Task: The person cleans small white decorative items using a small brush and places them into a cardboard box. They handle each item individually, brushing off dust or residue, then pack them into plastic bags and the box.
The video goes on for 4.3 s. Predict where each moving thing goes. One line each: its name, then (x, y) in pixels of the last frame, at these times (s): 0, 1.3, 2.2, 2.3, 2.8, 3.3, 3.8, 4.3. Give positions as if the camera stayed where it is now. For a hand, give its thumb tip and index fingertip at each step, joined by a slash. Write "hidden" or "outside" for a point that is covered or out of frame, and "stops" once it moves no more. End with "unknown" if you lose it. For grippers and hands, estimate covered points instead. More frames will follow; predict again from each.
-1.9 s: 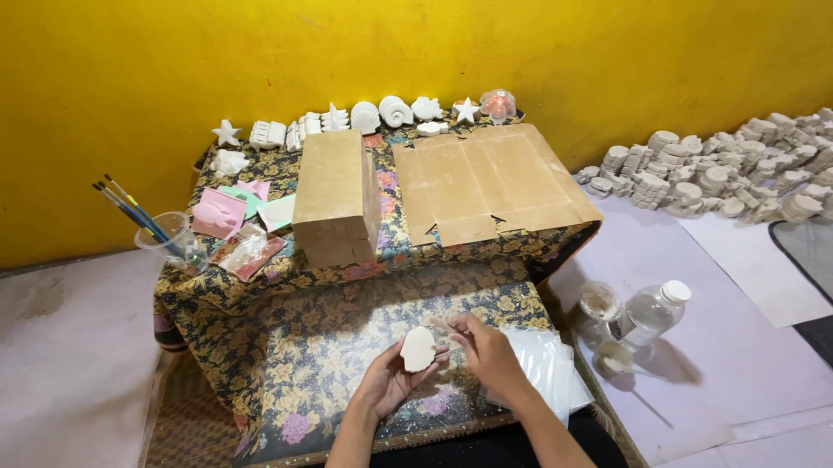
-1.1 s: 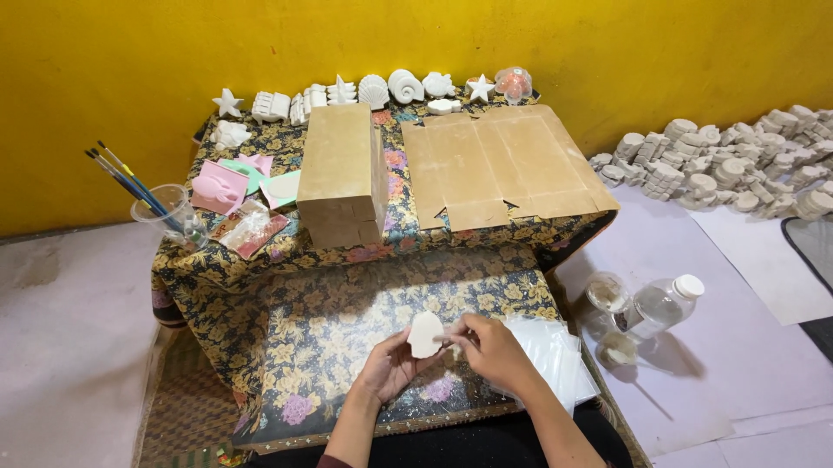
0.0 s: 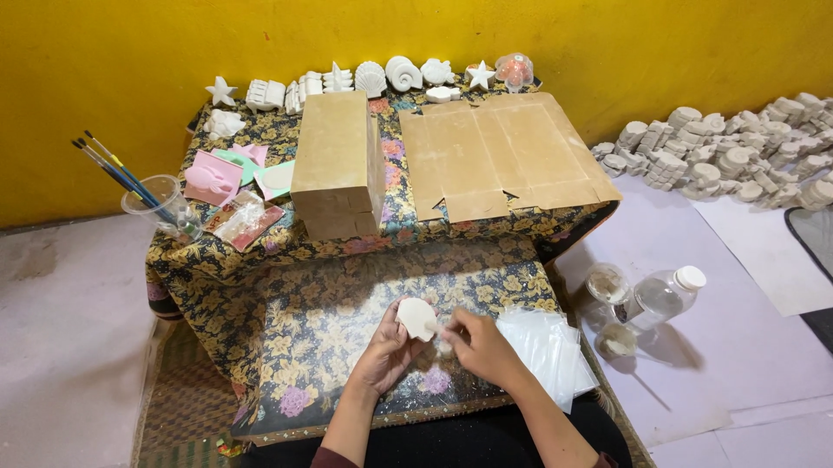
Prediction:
white plaster seashell: (416, 319) (420, 326) (421, 336) (418, 333) (419, 331) (419, 330) (421, 332) (426, 329)
small thin cleaning brush: (446, 329) (440, 329) (438, 320) (436, 325) (429, 332) (442, 335) (432, 333) (441, 314)
left hand: (411, 331)/(408, 296) (406, 321)/(422, 304) (409, 323)/(427, 317) (407, 320)/(425, 316) (406, 318)/(426, 315) (405, 320)/(423, 312) (408, 322)/(426, 312) (417, 329)/(422, 305)
right hand: (443, 336)/(450, 342) (442, 333)/(437, 331) (439, 327)/(439, 316) (439, 331)/(437, 323) (430, 335)/(431, 327) (435, 339)/(432, 331) (440, 339)/(433, 330) (449, 323)/(447, 312)

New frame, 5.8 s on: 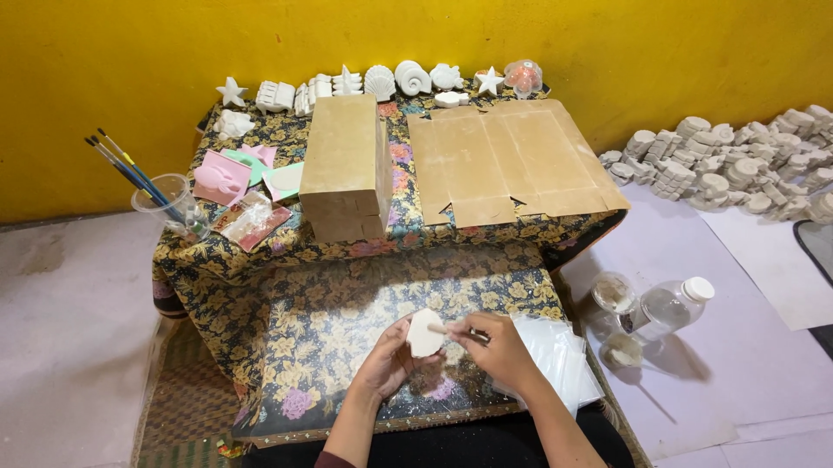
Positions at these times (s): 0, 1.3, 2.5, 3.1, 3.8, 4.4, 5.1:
white plaster seashell: (426, 333) (412, 318) (419, 328) (415, 328) (417, 329) (425, 345) (419, 341)
small thin cleaning brush: (449, 331) (443, 324) (457, 337) (445, 322) (438, 333) (461, 317) (443, 327)
left hand: (412, 328)/(425, 314) (403, 323)/(404, 300) (417, 336)/(416, 319) (415, 327)/(418, 313) (413, 328)/(421, 332) (428, 351)/(432, 323) (421, 335)/(428, 326)
right hand: (454, 341)/(449, 332) (445, 331)/(444, 334) (442, 346)/(450, 291) (452, 329)/(451, 326) (443, 337)/(447, 342) (442, 333)/(451, 305) (445, 333)/(446, 335)

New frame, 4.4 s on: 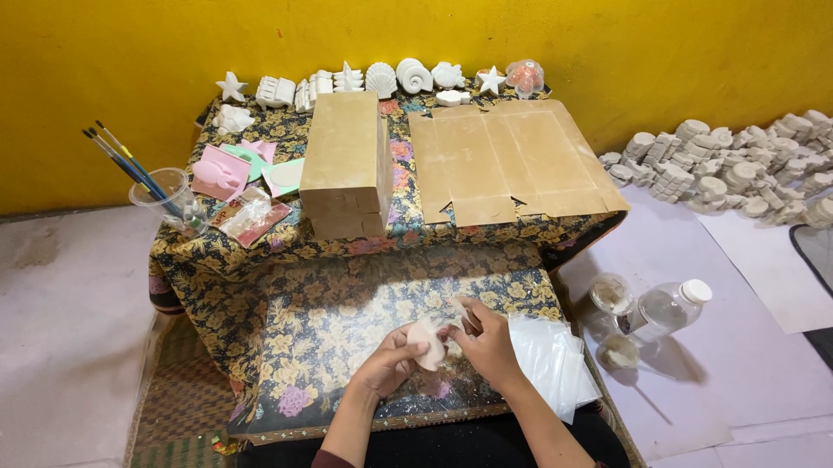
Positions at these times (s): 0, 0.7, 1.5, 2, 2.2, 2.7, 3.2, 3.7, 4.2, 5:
small thin cleaning brush: (462, 316) (444, 325) (438, 336) (444, 348) (447, 347) (448, 324) (438, 330) (434, 339) (436, 340) (447, 342)
left hand: (428, 349)/(432, 321) (422, 333)/(428, 324) (419, 334)/(424, 331) (423, 334)/(434, 336) (422, 336)/(433, 331) (426, 340)/(433, 336) (415, 327)/(424, 336) (415, 327)/(423, 337) (417, 329)/(423, 338) (427, 344)/(427, 336)
right hand: (443, 332)/(452, 303) (446, 331)/(446, 333) (442, 344)/(449, 347) (439, 353)/(447, 354) (442, 356)/(450, 360) (426, 349)/(438, 333) (441, 337)/(442, 337) (434, 343)/(446, 352) (435, 348)/(451, 354) (416, 375)/(416, 314)

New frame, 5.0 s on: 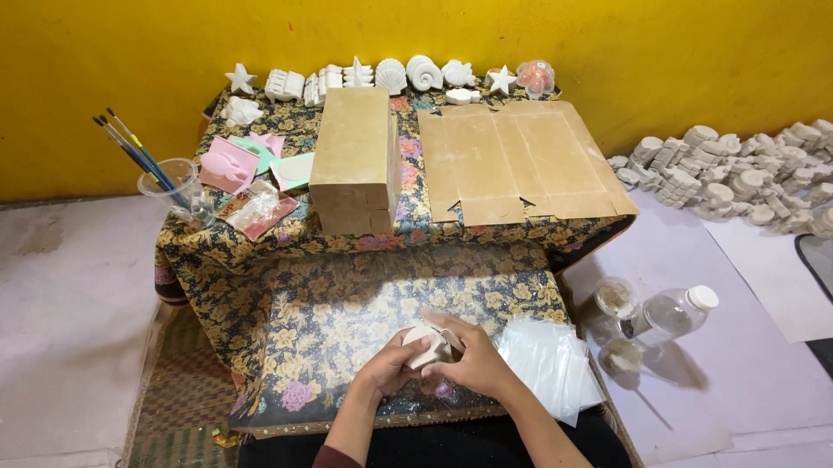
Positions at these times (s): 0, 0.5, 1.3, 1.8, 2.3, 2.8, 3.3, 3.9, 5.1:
white plaster seashell: (426, 346) (427, 325) (426, 330) (427, 337) (423, 333) (424, 333) (428, 342) stops
small thin cleaning brush: (452, 341) (464, 319) (454, 330) (454, 329) (464, 328) (448, 339) (448, 336) (453, 336) (450, 328)
left hand: (430, 342)/(431, 334) (424, 323)/(433, 323) (425, 327)/(436, 332) (427, 335)/(435, 331) (422, 326)/(433, 325) (426, 322)/(428, 337) (428, 330)/(439, 340) stops
right hand: (420, 373)/(421, 311) (458, 326)/(455, 319) (453, 334)/(457, 338) (425, 368)/(434, 303) (454, 335)/(454, 331) (443, 343)/(464, 351) (445, 338)/(457, 347) (420, 368)/(424, 320) (448, 332)/(455, 340)

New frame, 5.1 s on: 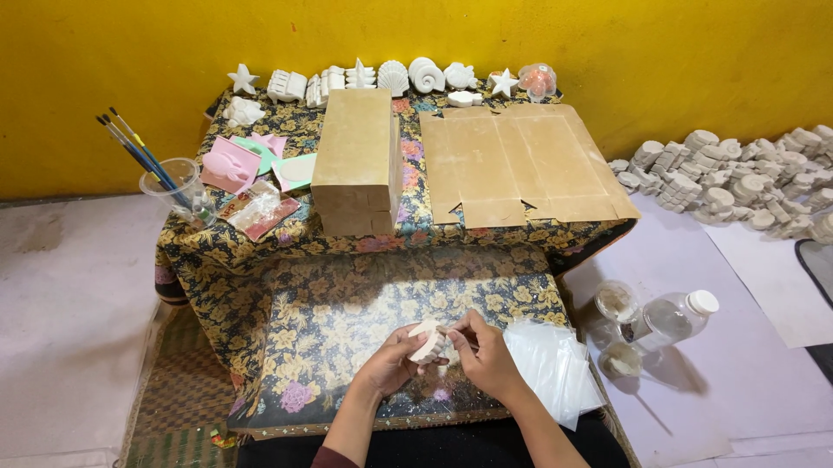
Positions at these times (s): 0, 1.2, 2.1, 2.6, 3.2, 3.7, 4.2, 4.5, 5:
small thin cleaning brush: (450, 330) (451, 336) (452, 336) (444, 346) (442, 340) (450, 350) (449, 325) (451, 332) (450, 337)
left hand: (430, 336)/(440, 331) (426, 332)/(435, 337) (424, 335)/(428, 331) (423, 332)/(437, 338) (427, 340)/(431, 343) (432, 345)/(443, 352) (424, 331)/(441, 332) stops
right hand: (449, 334)/(455, 342) (425, 358)/(435, 313) (450, 335)/(461, 348) (442, 349)/(458, 361) (445, 338)/(462, 351) (419, 386)/(419, 336) (457, 330)/(461, 334) (448, 336)/(455, 335) (447, 342)/(454, 344)

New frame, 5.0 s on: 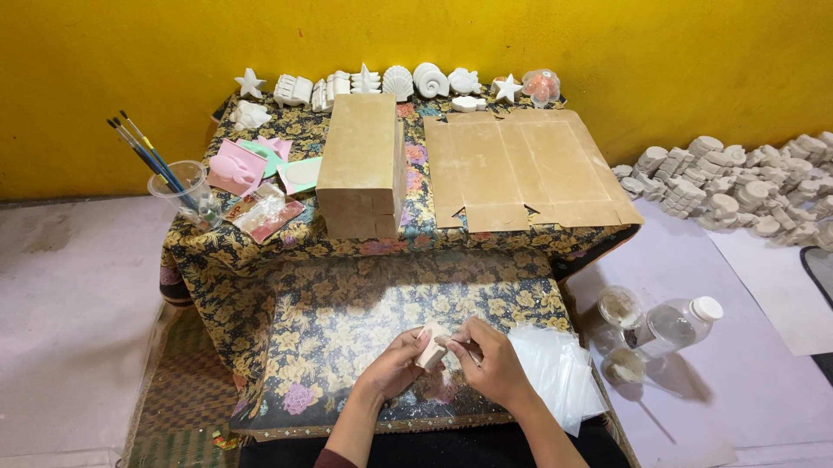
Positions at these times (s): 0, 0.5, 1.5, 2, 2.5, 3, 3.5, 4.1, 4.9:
white plaster seashell: (432, 346) (432, 345) (431, 333) (433, 337) (432, 338) (431, 347) (434, 344) (436, 329) (433, 326)
small thin cleaning brush: (453, 339) (451, 343) (469, 335) (457, 337) (456, 343) (460, 338) (461, 334) (457, 355) (447, 324)
left hand: (432, 336)/(444, 340) (431, 335)/(442, 337) (429, 335)/(445, 336) (430, 335)/(442, 333) (430, 336)/(443, 334) (433, 340)/(443, 334) (434, 344)/(441, 330) (431, 334)/(438, 341) (416, 323)/(431, 303)
right hand: (449, 345)/(456, 347) (446, 346)/(462, 353) (467, 339)/(466, 328) (452, 343)/(463, 351) (453, 348)/(465, 358) (455, 341)/(473, 354) (439, 357)/(451, 326) (449, 352)/(439, 328) (458, 337)/(462, 344)

